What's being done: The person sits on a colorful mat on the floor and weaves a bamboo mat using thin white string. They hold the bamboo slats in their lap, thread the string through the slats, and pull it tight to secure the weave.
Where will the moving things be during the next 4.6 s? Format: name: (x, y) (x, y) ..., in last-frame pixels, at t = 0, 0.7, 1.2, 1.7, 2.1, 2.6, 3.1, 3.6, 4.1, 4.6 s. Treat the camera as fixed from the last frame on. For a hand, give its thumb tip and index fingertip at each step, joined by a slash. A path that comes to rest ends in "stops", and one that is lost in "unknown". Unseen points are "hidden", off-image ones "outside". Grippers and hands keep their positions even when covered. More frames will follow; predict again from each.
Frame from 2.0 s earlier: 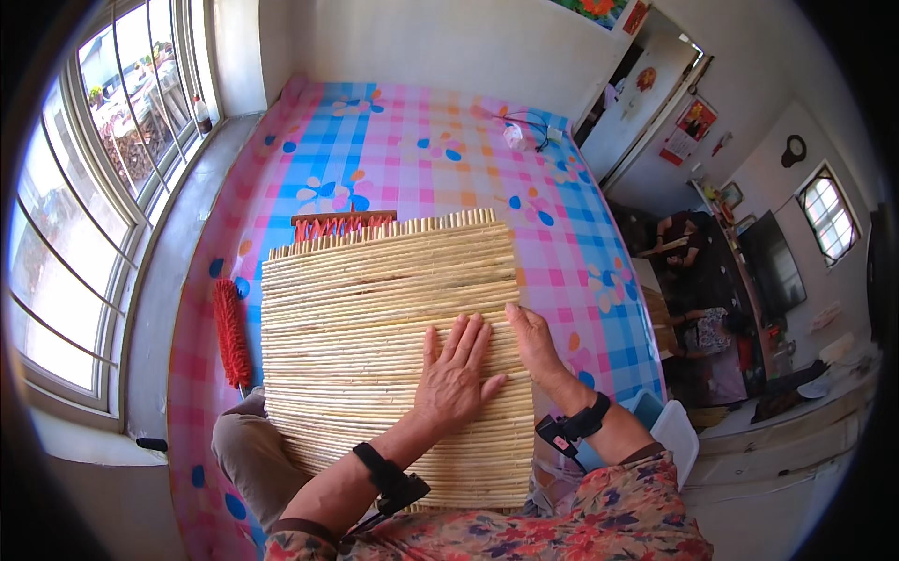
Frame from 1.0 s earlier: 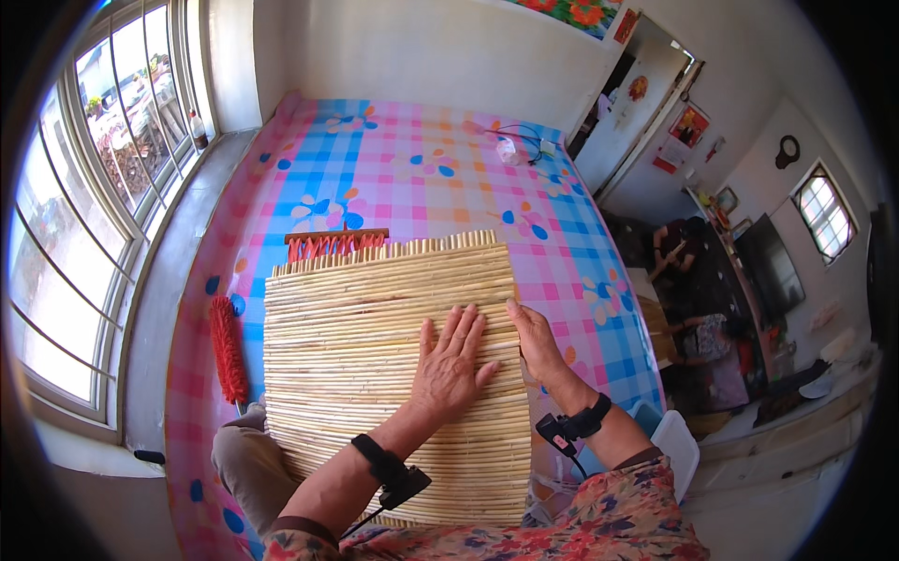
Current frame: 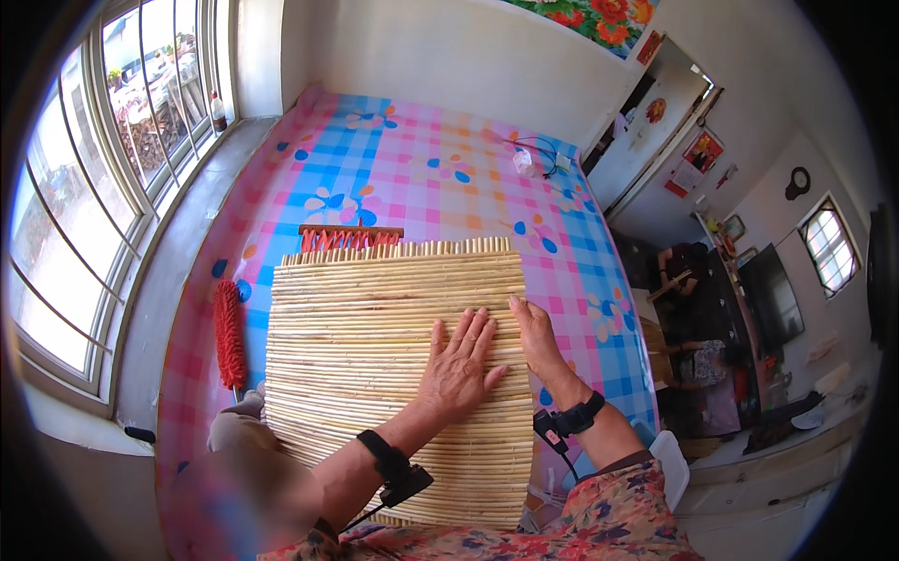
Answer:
left hand: (503, 367)/(487, 320) (519, 388)/(503, 336) (343, 431)/(335, 402) (263, 385)/(250, 371) (275, 395)/(266, 380) (262, 384)/(266, 396) (249, 378)/(265, 393) (263, 390)/(264, 399) (269, 392)/(263, 403) (262, 384)/(257, 393)
right hand: (514, 297)/(501, 310) (525, 300)/(513, 307) (539, 307)/(525, 314) (548, 318)/(533, 324) (557, 324)/(548, 324) (566, 335)/(555, 335) (580, 354)/(568, 352) (578, 356)/(566, 354) (572, 350)/(560, 350) (573, 335)/(564, 330)

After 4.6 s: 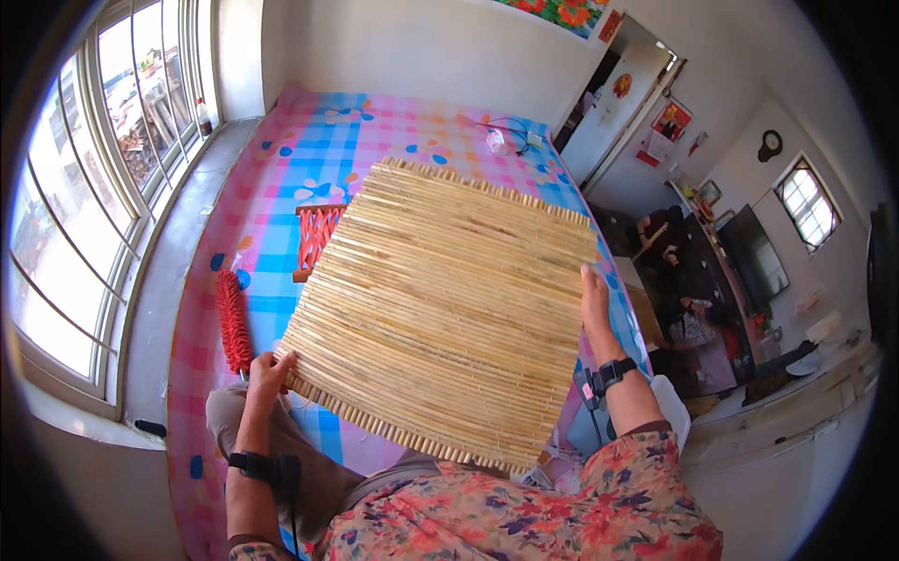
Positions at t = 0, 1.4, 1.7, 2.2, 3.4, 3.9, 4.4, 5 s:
bamboo slat mat: (444, 309) (447, 318) (435, 321) (436, 319) (399, 304) (341, 324) (298, 348) (352, 369)
left hand: (291, 351)/(284, 364) (328, 331)/(313, 292) (481, 333)/(471, 288) (488, 337)/(474, 295) (325, 380)/(317, 345) (292, 412)/(276, 385) (272, 418)/(227, 387) (246, 414)/(205, 383)
right hand: (584, 266)/(573, 267) (560, 280)/(553, 298) (545, 271)/(541, 292) (542, 277)/(535, 293) (428, 212)/(445, 221) (344, 278)/(365, 260) (310, 338)/(328, 311) (340, 392)/(349, 366)

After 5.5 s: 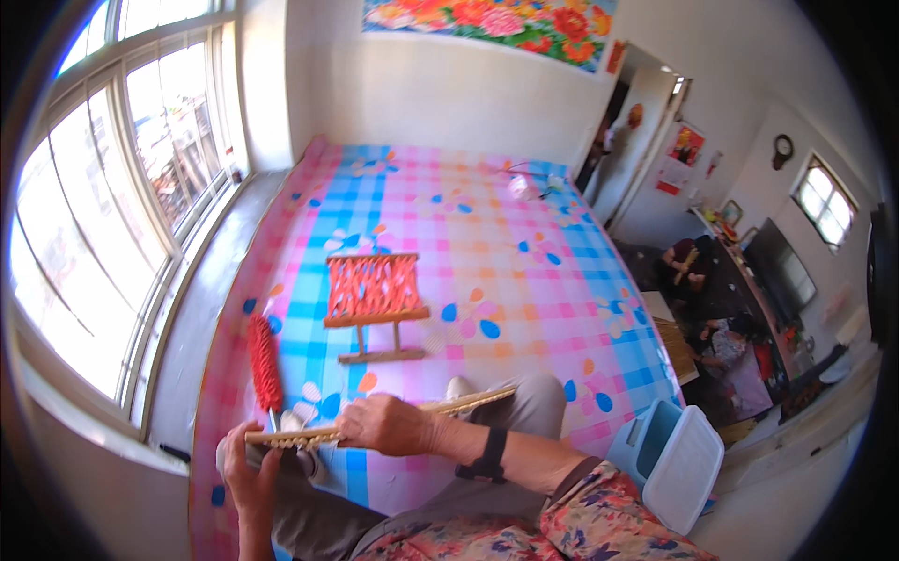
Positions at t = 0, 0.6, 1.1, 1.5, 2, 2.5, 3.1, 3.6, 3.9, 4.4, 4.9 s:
bamboo slat mat: (351, 432) (352, 434) (352, 436) (349, 421) (369, 419) (415, 423) (411, 382) (412, 376) (404, 372) (400, 373) (373, 383)
left hand: (273, 454)/(253, 425) (263, 471)/(232, 436) (307, 488)/(281, 458) (301, 454)/(291, 416) (302, 523)/(238, 469) (280, 513)/(261, 503) (280, 465)/(265, 445) (256, 461)/(237, 443) (319, 477)/(297, 449) (344, 456)/(343, 437) (309, 461)/(307, 444)
right hand: (344, 448)/(348, 425) (400, 385)/(392, 373) (410, 438)/(391, 413) (403, 412)/(390, 400) (478, 425)/(457, 413) (512, 459)/(495, 445) (450, 440)/(434, 422) (422, 442)/(409, 418) (386, 445)/(380, 421) (411, 445)/(397, 413) (469, 416)/(453, 403)

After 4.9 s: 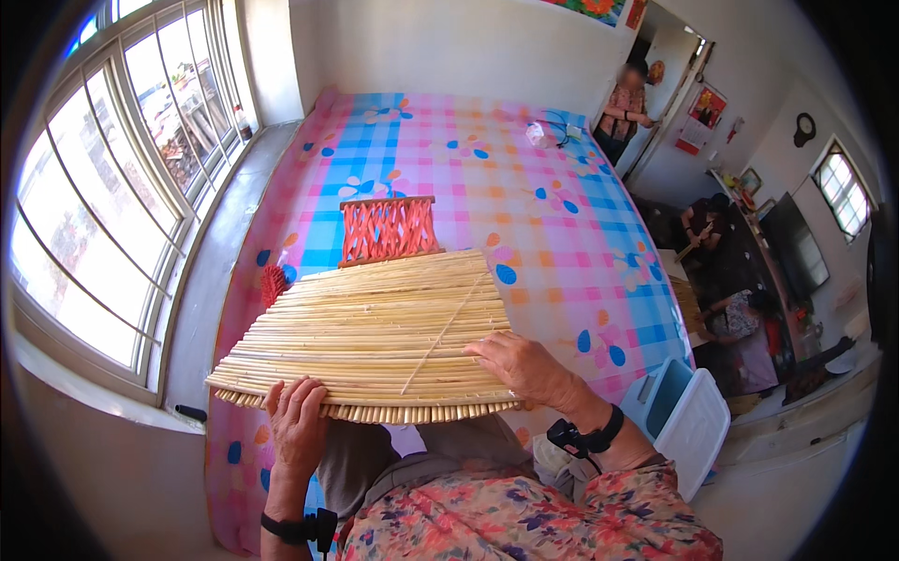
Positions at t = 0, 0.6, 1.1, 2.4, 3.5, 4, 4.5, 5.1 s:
bamboo slat mat: (386, 325) (390, 328) (393, 327) (375, 340) stops
white string with needle: (442, 334) (448, 328) (460, 324) (505, 348) (560, 405) (556, 443) (483, 374) (505, 389)
left hand: (322, 408)/(320, 390) (370, 423)/(378, 401) (360, 420)/(369, 404) (374, 426)/(381, 401) (391, 437)/(381, 401) (410, 441)/(412, 419) (387, 446)/(388, 433) (381, 445)/(381, 438)
right hand: (484, 360)/(468, 345) (424, 378)/(412, 373) (408, 387)/(405, 380) (592, 282)/(592, 280) (726, 343)/(723, 339) (708, 430)/(711, 414) (567, 342)/(568, 327) (582, 297)/(582, 295)

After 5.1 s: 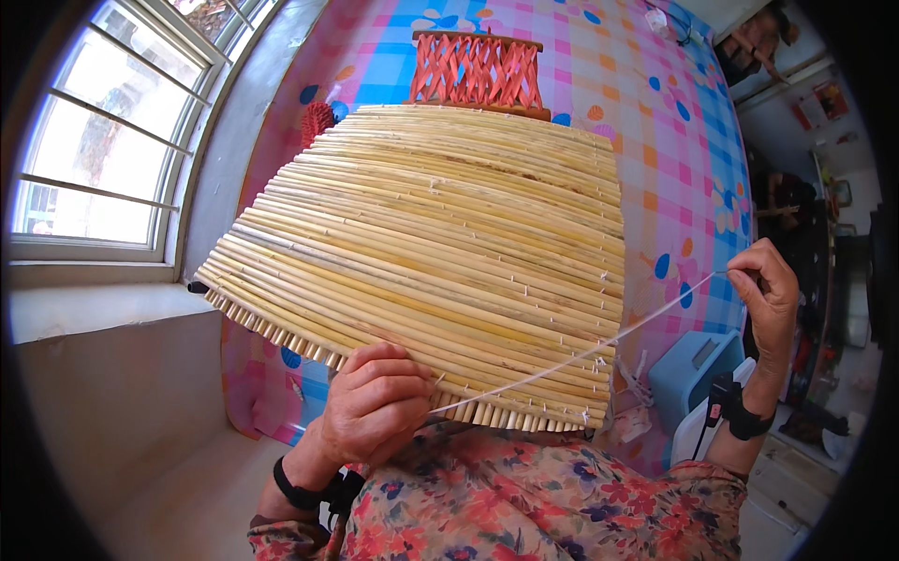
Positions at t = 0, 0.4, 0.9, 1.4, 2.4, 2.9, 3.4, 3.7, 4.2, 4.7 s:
bamboo slat mat: (442, 241) (440, 240) (443, 229) (449, 220) (409, 276) (392, 284) stops
white string with needle: (597, 346) (631, 307) (650, 298) (639, 282) (474, 385) (435, 404) stops
left hand: (424, 408)/(427, 404) (435, 397)/(440, 375) (418, 365)/(429, 346) (419, 351)/(420, 330) (409, 407)/(405, 385) (404, 415)/(400, 394) stops
right hand: (731, 273)/(734, 272) (799, 253)/(796, 254) (834, 262)/(828, 261) (828, 233)/(823, 188) (545, 380)/(530, 364) (453, 414)/(445, 400) (461, 411)/(440, 401) stops

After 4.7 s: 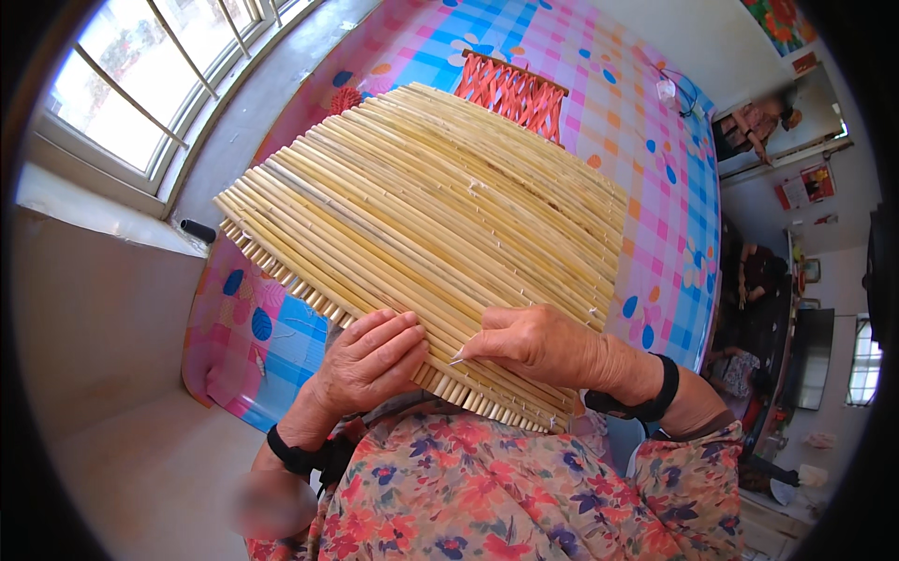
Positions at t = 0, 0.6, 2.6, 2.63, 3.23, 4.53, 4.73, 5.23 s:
bamboo slat mat: (442, 236) (442, 236) (439, 239) (438, 239) (436, 240) (437, 239) (418, 248) (440, 226)
white string with needle: (461, 353) (459, 355) (457, 358) (457, 358) (471, 340) (464, 355) (463, 358) (555, 198)
left hand: (419, 372)/(425, 346) (420, 373)/(425, 345) (419, 367)/(425, 344) (418, 367)/(426, 345) (419, 369)/(426, 346) (426, 366)/(431, 343) (434, 363)/(434, 329) (483, 271)/(461, 234)
right hand: (487, 360)/(468, 355) (487, 359)/(471, 357) (488, 356)/(467, 355) (489, 356)/(466, 355) (481, 372)/(471, 361) (477, 370)/(474, 366) (495, 351)/(477, 327) (639, 358)/(644, 292)

